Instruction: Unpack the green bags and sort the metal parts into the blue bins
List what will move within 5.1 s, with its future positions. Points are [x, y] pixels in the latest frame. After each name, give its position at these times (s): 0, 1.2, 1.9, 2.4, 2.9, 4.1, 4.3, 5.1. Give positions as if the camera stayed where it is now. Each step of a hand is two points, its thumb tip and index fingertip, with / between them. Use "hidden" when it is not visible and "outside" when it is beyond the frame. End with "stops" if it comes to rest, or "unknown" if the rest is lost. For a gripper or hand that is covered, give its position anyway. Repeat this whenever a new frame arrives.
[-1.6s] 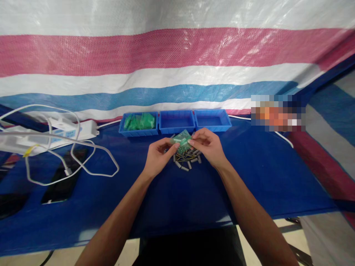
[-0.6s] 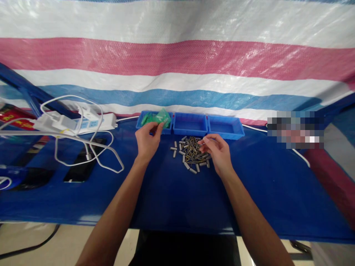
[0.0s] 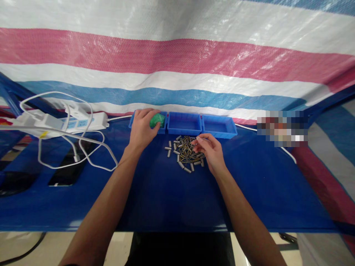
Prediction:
gray metal cylinder: hidden hidden hidden [182, 134] [190, 136] [198, 121] stops
gray metal cylinder: hidden hidden hidden hidden hidden [166, 150] [167, 150] [182, 141]
left hand: [158, 122]/[161, 113] [174, 147]/[178, 138] [175, 144]/[178, 136] [184, 140]/[180, 137] [188, 141]/[185, 144] [168, 153]/[176, 151] [169, 152]/[176, 149] [184, 136]/[179, 141]
right hand: [197, 139]/[198, 139] [207, 138]/[202, 132] [201, 141]/[200, 139] [208, 139]/[203, 151] [190, 145]/[188, 143] [198, 137]/[195, 135] [199, 137]/[196, 134] [189, 145]/[187, 137]

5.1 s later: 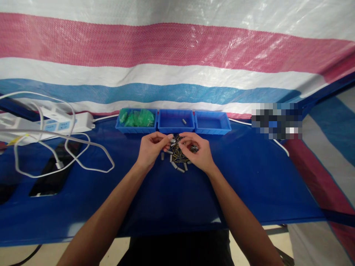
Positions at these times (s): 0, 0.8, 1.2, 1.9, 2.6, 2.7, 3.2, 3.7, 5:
gray metal cylinder: [172, 141] [184, 122] [182, 119] stops
gray metal cylinder: [163, 156] [163, 156] [161, 153] [175, 139] [178, 143] [179, 143] [185, 124] [188, 119] [188, 119]
left hand: [175, 136]/[170, 141] [170, 157]/[168, 151] [161, 156]/[164, 153] [176, 141]/[172, 139] [178, 139]/[176, 144] [179, 140]/[177, 145] [170, 143]/[177, 139] [174, 147]/[177, 146] [173, 147]/[179, 142]
right hand: [180, 146]/[178, 136] [186, 135]/[186, 127] [188, 135]/[187, 131] [185, 139]/[184, 133] [179, 145]/[178, 141] [179, 145]/[178, 140] [185, 139]/[183, 128] [187, 139]/[183, 133] [186, 139]/[182, 135]

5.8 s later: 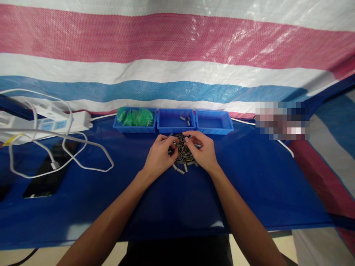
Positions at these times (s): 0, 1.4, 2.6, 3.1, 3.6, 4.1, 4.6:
thin metal pin: hidden hidden [177, 139] [176, 138] [176, 138] [180, 141] [202, 124]
left hand: [175, 149]/[179, 143] [176, 148]/[179, 144] [178, 142]/[174, 135] [178, 140]/[172, 133] [176, 138]/[169, 133] [179, 144]/[174, 136] [173, 148]/[177, 143]
right hand: [187, 140]/[182, 135] [186, 140]/[182, 136] [186, 140]/[182, 135] [186, 139]/[183, 135] [182, 145]/[180, 137] [182, 142]/[182, 139] [203, 129]/[204, 124]

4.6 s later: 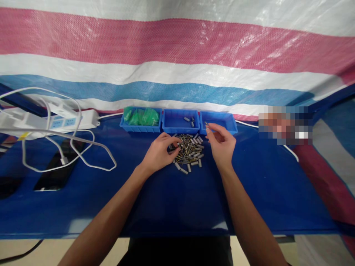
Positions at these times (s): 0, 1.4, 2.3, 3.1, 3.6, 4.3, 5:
left hand: [178, 148]/[181, 143] [175, 144]/[181, 139] [174, 150]/[185, 145] [177, 147]/[184, 142] [181, 141]/[175, 134] [183, 143]/[177, 138] [178, 144]/[186, 141]
right hand: [208, 130]/[209, 125] [205, 135]/[200, 129] [202, 136]/[197, 131] [202, 136]/[197, 132] [193, 141]/[189, 137] [186, 145]/[185, 143] [210, 130]/[212, 123]

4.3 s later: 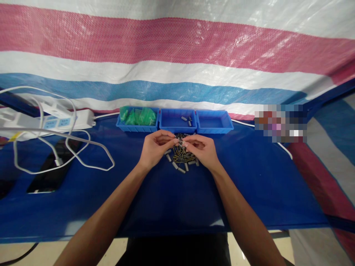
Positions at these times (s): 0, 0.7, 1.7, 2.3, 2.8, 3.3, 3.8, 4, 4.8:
thin metal pin: [181, 141] hidden [219, 120] stops
thin metal pin: hidden hidden [184, 130] [188, 134] [201, 125] [212, 117] stops
left hand: [180, 142]/[175, 137] [176, 144]/[183, 141] [188, 125]/[183, 130] [188, 136]/[187, 132] [177, 141]/[185, 141] [174, 138]/[180, 138] [186, 132]/[188, 126] [185, 131]/[187, 126] [187, 134]/[190, 129]
right hand: [183, 144]/[182, 142] [207, 129]/[209, 122] [189, 140]/[188, 130] [190, 136]/[190, 134] [202, 130]/[207, 119] [202, 131]/[205, 123] [193, 135]/[193, 130] [192, 137]/[192, 131] [192, 137]/[191, 135]

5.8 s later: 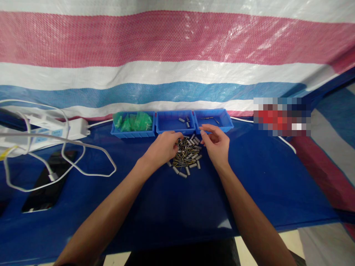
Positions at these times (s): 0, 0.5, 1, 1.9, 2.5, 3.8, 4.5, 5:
thin metal pin: hidden hidden hidden [184, 141] [189, 138] hidden [210, 122] [210, 122]
left hand: [175, 145]/[183, 142] [173, 145]/[181, 139] [172, 146]/[181, 143] [190, 137]/[185, 131] [190, 137]/[181, 134] [174, 148]/[181, 147] [187, 136]/[185, 138] [189, 134]/[180, 146]
right hand: [201, 132]/[202, 128] [200, 132]/[200, 130] [200, 132]/[200, 131] [185, 151]/[191, 148] [193, 139]/[194, 137] [199, 133]/[201, 128] [192, 140]/[191, 135] [190, 144]/[191, 139]

